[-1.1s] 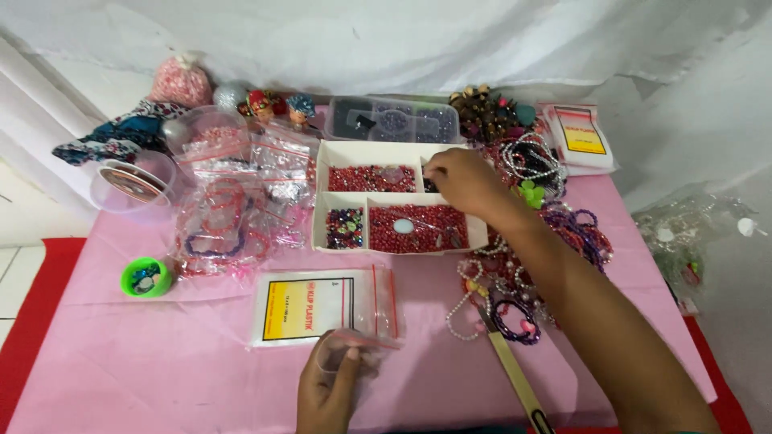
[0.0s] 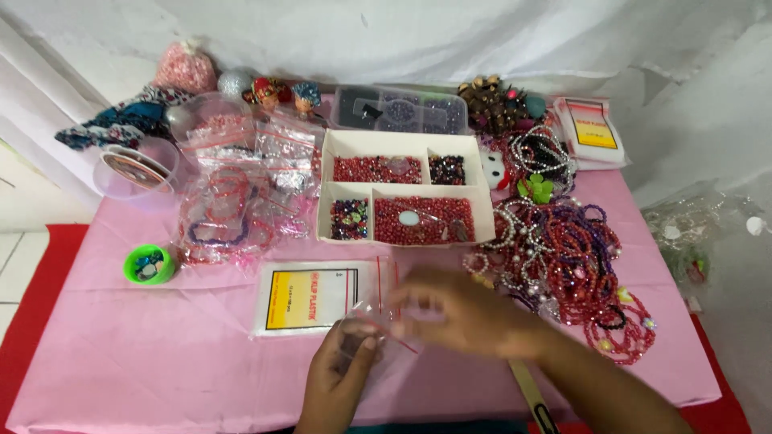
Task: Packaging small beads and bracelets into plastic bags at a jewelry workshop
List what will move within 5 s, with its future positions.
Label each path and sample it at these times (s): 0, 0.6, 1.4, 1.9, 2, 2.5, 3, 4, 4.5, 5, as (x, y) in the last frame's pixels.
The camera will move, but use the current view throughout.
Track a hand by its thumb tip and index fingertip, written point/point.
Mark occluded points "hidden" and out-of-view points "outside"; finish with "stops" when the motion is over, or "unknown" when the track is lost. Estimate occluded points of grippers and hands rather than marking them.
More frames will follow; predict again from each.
small clear zip bag with red seal: (372, 336) (416, 267) (416, 267) (419, 264) (417, 264) (403, 256) (412, 243) (418, 247) (419, 249) (414, 265)
left hand: (373, 340)/(377, 336) (423, 297)/(412, 279) (398, 277)/(393, 285) (397, 276)/(399, 272) (392, 262)/(372, 227) (377, 236)/(356, 209) (369, 229)/(350, 206) (387, 263)/(387, 259) (391, 266)/(391, 247) (411, 292)/(405, 257)
right hand: (396, 334)/(388, 307) (422, 295)/(439, 300) (433, 273)/(419, 279) (420, 288)/(428, 236) (422, 284)/(424, 243) (429, 277)/(424, 229) (438, 263)/(433, 220) (431, 262)/(430, 232) (440, 263)/(425, 233) (430, 268)/(423, 277)

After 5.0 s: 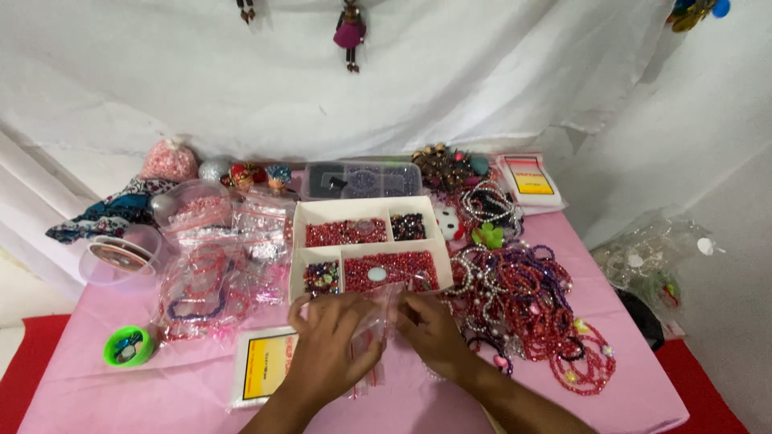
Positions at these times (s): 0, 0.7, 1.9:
left hand: (380, 340)/(371, 307) (365, 326)/(369, 314) (363, 323)/(368, 312)

